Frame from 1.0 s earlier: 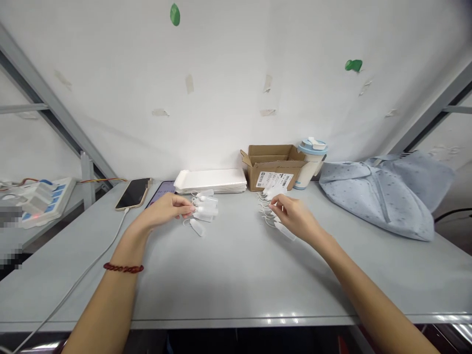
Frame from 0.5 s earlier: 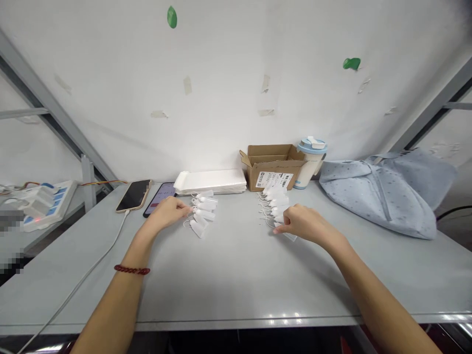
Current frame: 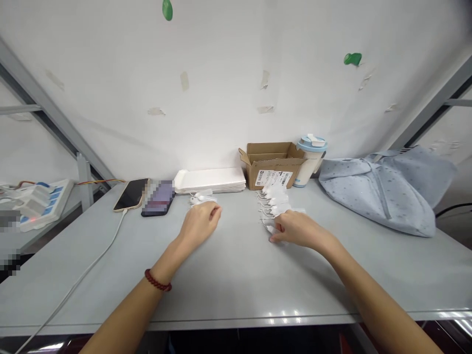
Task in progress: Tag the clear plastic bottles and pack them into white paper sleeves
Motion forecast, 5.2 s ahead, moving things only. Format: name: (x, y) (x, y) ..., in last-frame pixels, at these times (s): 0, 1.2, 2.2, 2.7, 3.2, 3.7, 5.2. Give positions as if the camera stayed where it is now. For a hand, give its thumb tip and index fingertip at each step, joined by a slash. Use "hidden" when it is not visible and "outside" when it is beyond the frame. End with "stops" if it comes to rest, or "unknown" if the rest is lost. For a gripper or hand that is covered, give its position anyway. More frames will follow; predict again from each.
clear plastic bottle with white cap: (276, 232) (253, 230) (253, 229) (252, 229) (253, 228) (250, 232) (250, 228)
left hand: (219, 209)/(220, 214) (237, 218)/(236, 227) (239, 223)/(237, 233) (238, 223)/(237, 232) (240, 226)/(238, 237) (240, 231)/(238, 242) (237, 223)/(236, 230)
right hand: (275, 239)/(285, 237) (250, 233)/(253, 235) (250, 233)/(252, 234) (249, 232)/(249, 232) (250, 232)/(251, 233) (247, 236)/(253, 242) (249, 232)/(246, 227)

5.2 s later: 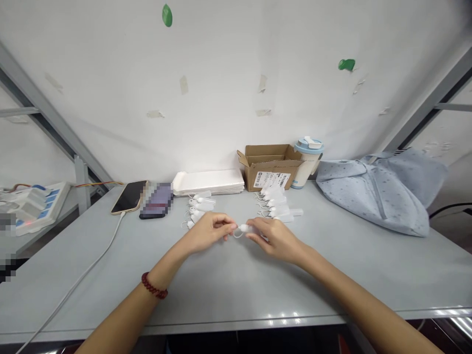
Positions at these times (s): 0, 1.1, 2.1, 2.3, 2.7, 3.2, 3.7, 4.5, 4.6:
clear plastic bottle with white cap: (249, 229) (202, 197) hidden hidden hidden hidden hidden hidden hidden
clear plastic bottle with white cap: (282, 218) (278, 219) (270, 227) (266, 226) (257, 226) (254, 226) stops
left hand: (237, 225)/(236, 232) (188, 196)/(187, 192) (216, 207)/(220, 204) (221, 211)/(225, 208) (235, 222)/(239, 220) (238, 224)/(240, 228) stops
right hand: (249, 234)/(246, 228) (286, 217)/(277, 215) (272, 229)/(270, 230) (266, 227)/(263, 228) (254, 225)/(248, 225) (254, 227)/(247, 228) stops

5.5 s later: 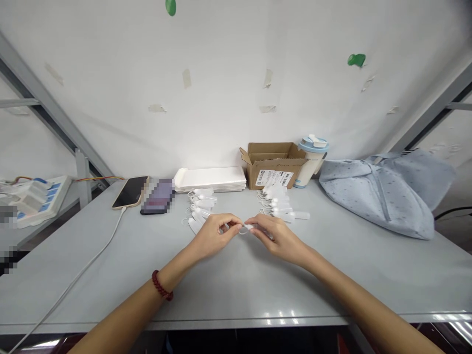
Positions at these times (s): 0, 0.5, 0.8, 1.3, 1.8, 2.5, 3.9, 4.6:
clear plastic bottle with white cap: (252, 227) (252, 228) (231, 202) (206, 195) (206, 196) (206, 196) hidden hidden
clear plastic bottle with white cap: hidden hidden hidden (280, 213) (280, 215) (261, 221) (257, 227) (256, 227)
left hand: (241, 226)/(245, 231) (243, 228)/(246, 235) (216, 202)/(217, 206) (195, 195)/(193, 202) (184, 191)/(187, 192) (232, 214)/(236, 205) (240, 221)/(240, 228) (242, 220)/(239, 230)
right hand: (253, 230)/(244, 227) (251, 232)/(243, 229) (260, 219)/(254, 210) (282, 215)/(278, 211) (286, 218)/(280, 218) (263, 225)/(256, 223) (256, 218)/(250, 226) (255, 219)/(251, 229)

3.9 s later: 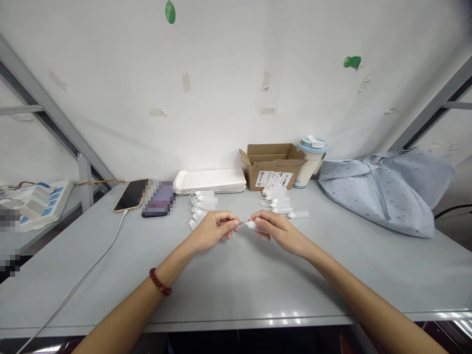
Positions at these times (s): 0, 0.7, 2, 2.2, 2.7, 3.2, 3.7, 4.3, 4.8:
clear plastic bottle with white cap: (257, 227) (256, 227) (253, 236) (253, 236) (254, 221) (252, 222) (251, 222) (252, 224) (217, 194)
left hand: (241, 222)/(240, 228) (242, 220)/(240, 230) (243, 233)/(242, 240) (244, 234)/(242, 241) (239, 217)/(236, 229) (241, 220)/(237, 231) (242, 222)/(238, 230) (241, 224)/(239, 231) (205, 193)/(202, 201)
right hand: (256, 219)/(250, 226) (255, 219)/(252, 229) (250, 229)/(247, 233) (250, 229)/(246, 233) (252, 222)/(252, 220) (252, 221)/(249, 226) (252, 221)/(251, 229) (252, 223)/(249, 228) (272, 212)/(270, 207)

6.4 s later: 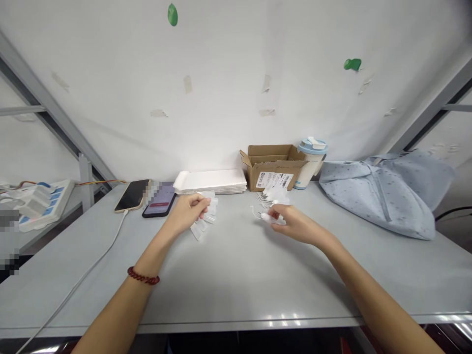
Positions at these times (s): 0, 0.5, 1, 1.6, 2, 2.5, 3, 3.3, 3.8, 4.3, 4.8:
clear plastic bottle with white cap: (272, 220) (254, 228) (253, 228) (253, 227) (253, 227) (252, 226) (250, 229) (251, 223) (251, 222) (251, 224) (249, 227)
left hand: (213, 200)/(207, 209) (239, 220)/(238, 226) (239, 223)/(240, 229) (239, 223)/(239, 230) (239, 223)/(238, 230) (239, 223)/(238, 230) (241, 228)/(240, 235) (238, 222)/(238, 229) (238, 222)/(238, 228) (239, 223)/(238, 229) (240, 227)/(241, 234)
right hand: (275, 225)/(271, 222) (259, 235)/(254, 230) (257, 231)/(251, 227) (257, 232)/(252, 227) (257, 230)/(252, 226) (257, 230)/(252, 227) (254, 232)/(249, 229) (257, 225)/(251, 221) (257, 226)/(250, 222) (255, 228)/(247, 223) (255, 230)/(244, 227)

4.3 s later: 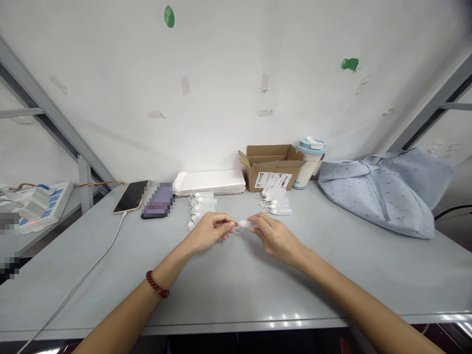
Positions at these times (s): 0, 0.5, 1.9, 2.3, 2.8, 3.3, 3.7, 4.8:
clear plastic bottle with white cap: (249, 224) (247, 228) (249, 229) (248, 229) (219, 211) (203, 219) (201, 221) hidden
clear plastic bottle with white cap: (282, 212) (282, 212) (282, 212) (282, 212) (282, 212) (280, 212) (278, 212) (271, 221)
left hand: (237, 224)/(237, 230) (239, 228)/(240, 235) (240, 229)/(238, 236) (238, 229)/(236, 236) (207, 209)/(202, 218) (190, 214)/(182, 223) (188, 209)/(183, 216) (240, 224)/(235, 237)
right hand: (254, 228)/(246, 223) (254, 231)/(243, 228) (254, 231)/(244, 228) (251, 233)/(243, 228) (256, 225)/(251, 218) (270, 215)/(263, 211) (283, 215)/(276, 211) (269, 221)/(269, 224)

